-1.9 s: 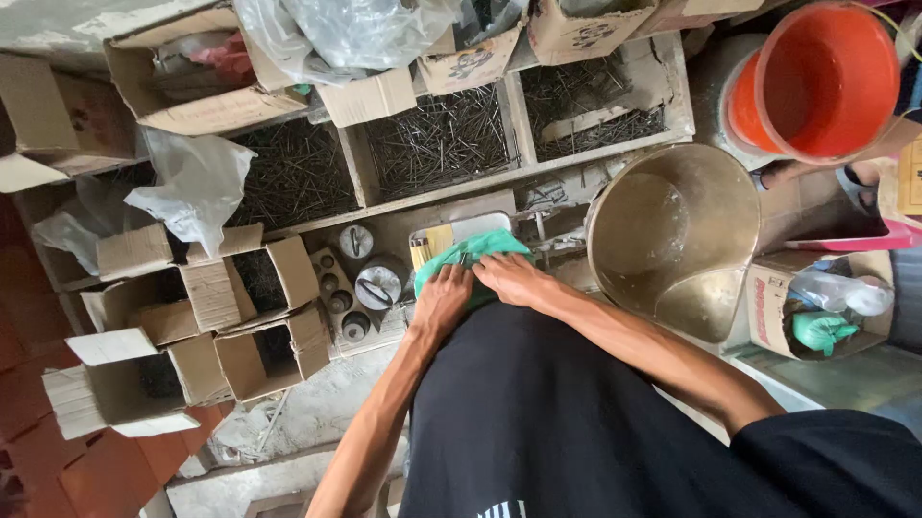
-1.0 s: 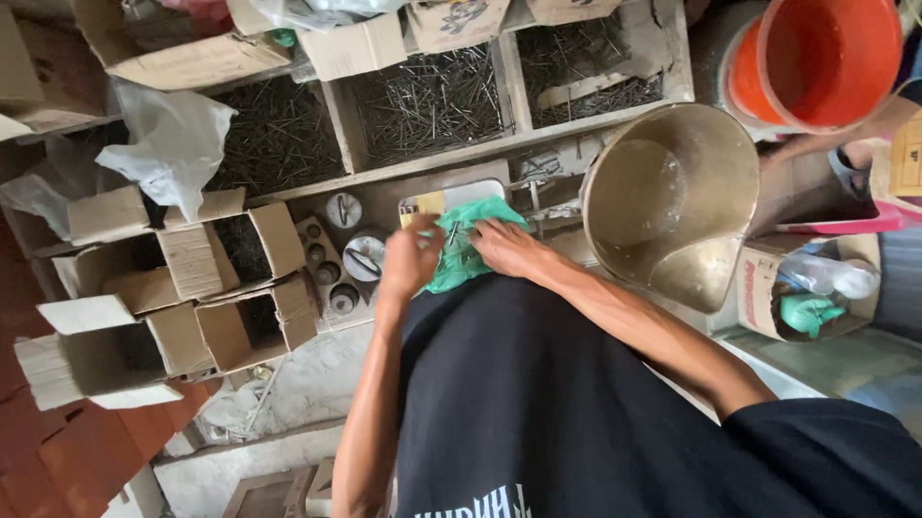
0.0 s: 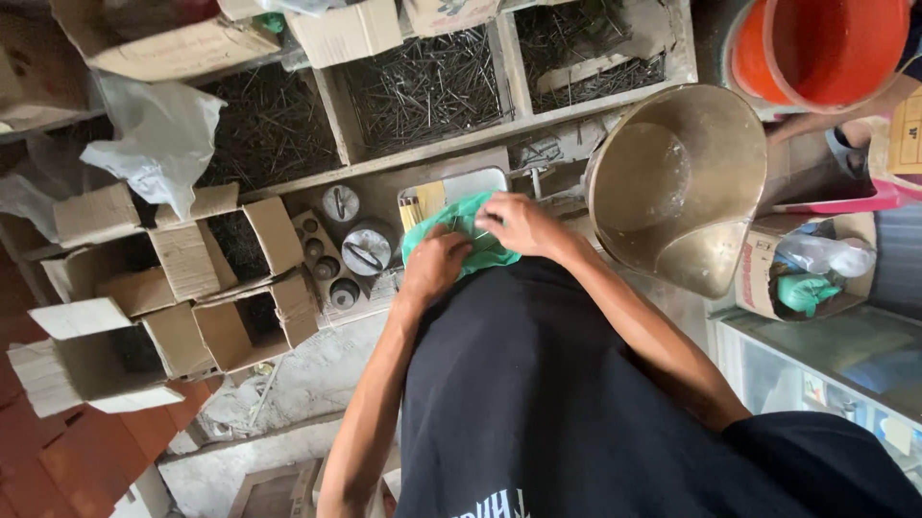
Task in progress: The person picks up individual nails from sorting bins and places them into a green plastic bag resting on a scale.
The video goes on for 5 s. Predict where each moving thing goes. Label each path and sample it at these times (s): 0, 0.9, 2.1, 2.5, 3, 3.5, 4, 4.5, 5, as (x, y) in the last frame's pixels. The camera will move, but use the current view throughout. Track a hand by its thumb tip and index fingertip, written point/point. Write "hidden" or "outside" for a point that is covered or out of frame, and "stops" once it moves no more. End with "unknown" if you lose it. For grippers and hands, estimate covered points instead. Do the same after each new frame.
left hand: (469, 249)/(470, 243) (450, 237)/(440, 230) (472, 245)/(469, 225) (441, 233)/(442, 228) (425, 203)/(421, 194) (410, 118)/(389, 89) (418, 121)/(393, 74) (416, 117)/(398, 88) (416, 116)/(404, 98)
right hand: (478, 225)/(487, 227) (481, 243)/(471, 227) (484, 242)/(481, 238) (491, 217)/(490, 215) (468, 151)/(484, 117) (431, 122)/(444, 79) (428, 123)/(429, 76) (432, 114)/(430, 79) (429, 114)/(428, 85)

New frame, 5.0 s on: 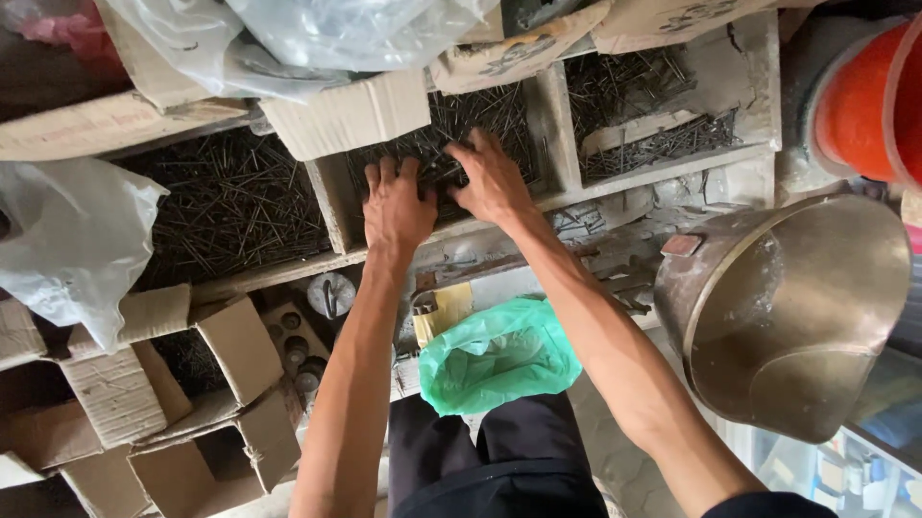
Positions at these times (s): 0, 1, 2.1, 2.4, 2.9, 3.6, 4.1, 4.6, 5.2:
handful of nails: hidden hidden (474, 156) (473, 146) (475, 157) (526, 349) (505, 346) (497, 348) (501, 367)
left hand: (432, 193)/(417, 170) (431, 188)/(404, 132) (385, 155)/(370, 149) (390, 157)/(377, 155) (386, 153)/(376, 154) (395, 156)/(386, 163) (404, 163)/(396, 167) (406, 165)/(393, 168) (504, 377)/(505, 346)
right hand: (450, 192)/(448, 153) (455, 185)/(453, 164) (465, 171)/(480, 177) (468, 159)/(470, 157) (465, 162)/(470, 163) (507, 370)/(504, 366) (497, 366)/(498, 352) (495, 365)/(497, 338) (510, 415)/(506, 345)

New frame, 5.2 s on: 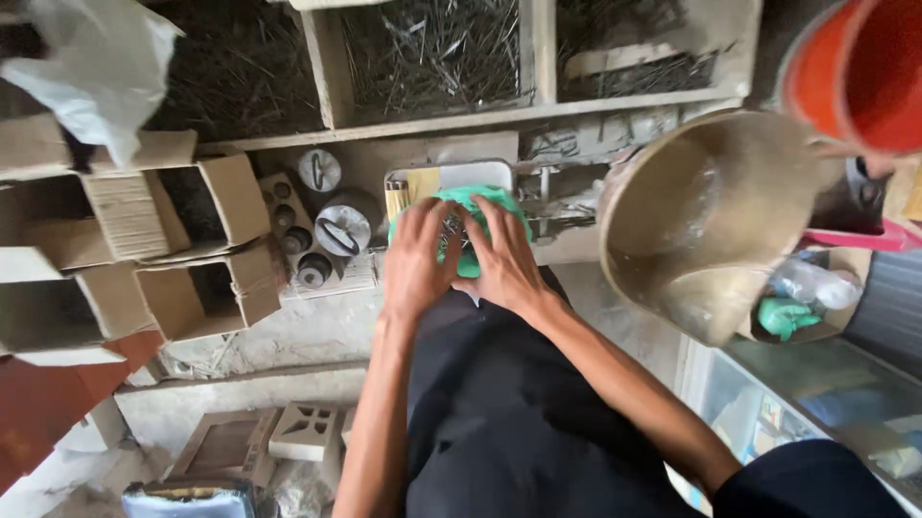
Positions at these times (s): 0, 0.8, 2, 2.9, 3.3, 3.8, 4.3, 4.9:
left hand: (451, 235)/(452, 202) (436, 248)/(441, 228) (429, 213)/(420, 188) (418, 233)/(426, 224) (431, 253)/(425, 251) (434, 256)/(424, 229) (432, 250)/(429, 234) (440, 247)/(429, 240)
right hand: (456, 278)/(457, 209) (471, 251)/(456, 215) (482, 234)/(476, 218) (478, 204)/(494, 150) (485, 251)/(474, 223) (482, 245)/(467, 208) (482, 241)/(478, 231) (486, 232)/(508, 148)

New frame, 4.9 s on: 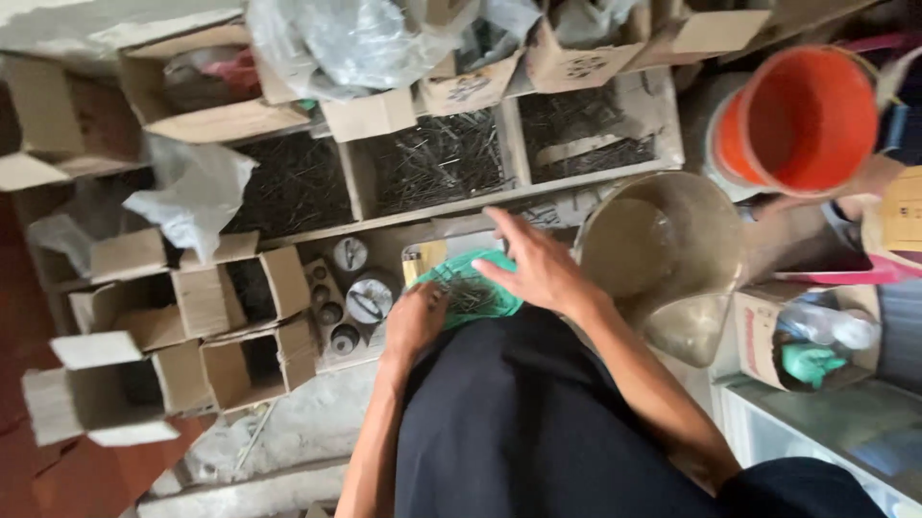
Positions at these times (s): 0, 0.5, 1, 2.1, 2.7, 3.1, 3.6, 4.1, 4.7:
left hand: (449, 301)/(440, 298) (451, 269)/(435, 257) (443, 310)/(442, 303) (442, 320)/(436, 299) (448, 307)/(440, 308) (432, 273)/(422, 257) (434, 293)/(442, 283) (434, 272)/(429, 243) (444, 307)/(439, 287)
right hand: (477, 270)/(485, 214) (487, 303)/(474, 277) (486, 306)/(477, 287) (477, 294)/(498, 301) (474, 285)/(466, 265) (476, 279)/(469, 263) (477, 282)/(478, 275) (484, 267)/(498, 267) (473, 305)/(482, 290)

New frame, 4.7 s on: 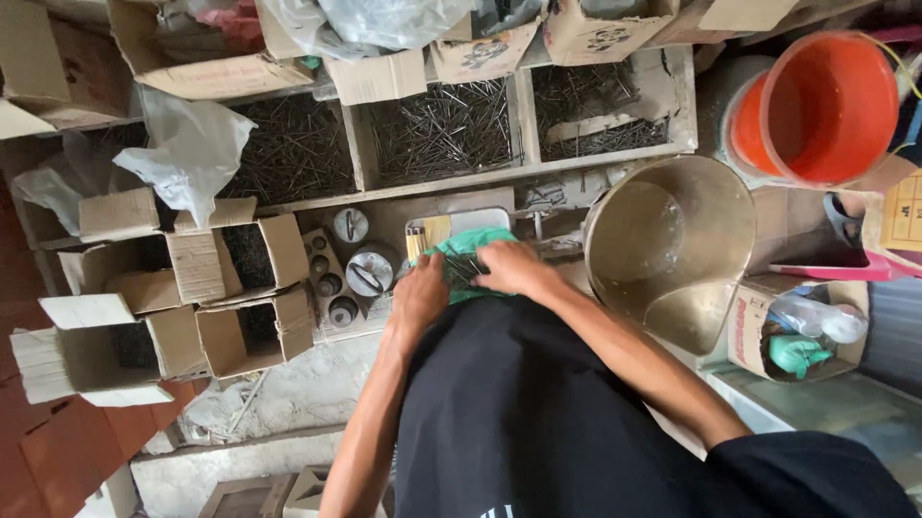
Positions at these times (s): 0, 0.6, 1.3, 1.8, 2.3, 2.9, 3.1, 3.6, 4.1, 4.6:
left hand: (446, 285)/(441, 265) (451, 284)/(444, 293) (437, 263)/(429, 249) (430, 268)/(438, 256) (434, 258)/(434, 261) (450, 294)/(439, 284) (446, 288)/(440, 274) (445, 287)/(445, 281) (442, 241)/(434, 243) (451, 288)/(452, 270)
right hand: (476, 284)/(485, 269) (496, 275)/(499, 276) (477, 253)/(480, 229) (457, 268)/(470, 259) (449, 260)/(455, 259) (448, 255)/(451, 254) (444, 197)/(457, 178) (485, 278)/(479, 266) (489, 258)/(498, 259) (481, 277)/(482, 261)

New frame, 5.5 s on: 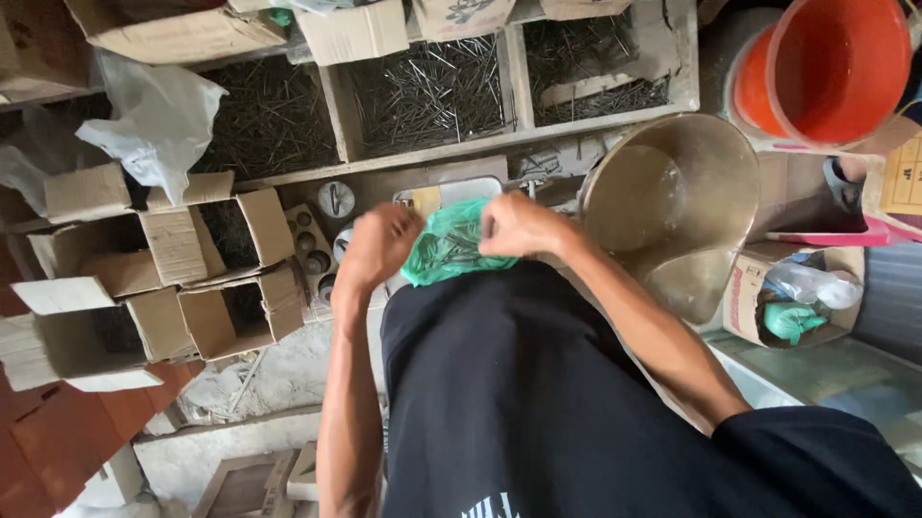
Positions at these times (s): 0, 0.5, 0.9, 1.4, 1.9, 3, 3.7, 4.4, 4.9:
left hand: (424, 225)/(423, 230) (437, 269)/(431, 256) (425, 267)/(424, 272) (419, 228)/(410, 210) (432, 267)/(437, 250) (456, 265)/(453, 245) (429, 182)/(424, 176) (455, 126)/(442, 103) (432, 113)/(434, 102)
right hand: (479, 253)/(485, 247) (465, 253)/(467, 240) (458, 253)/(469, 247) (455, 218)/(457, 203) (464, 253)/(469, 241) (475, 264)/(474, 257) (461, 252)/(460, 229) stops

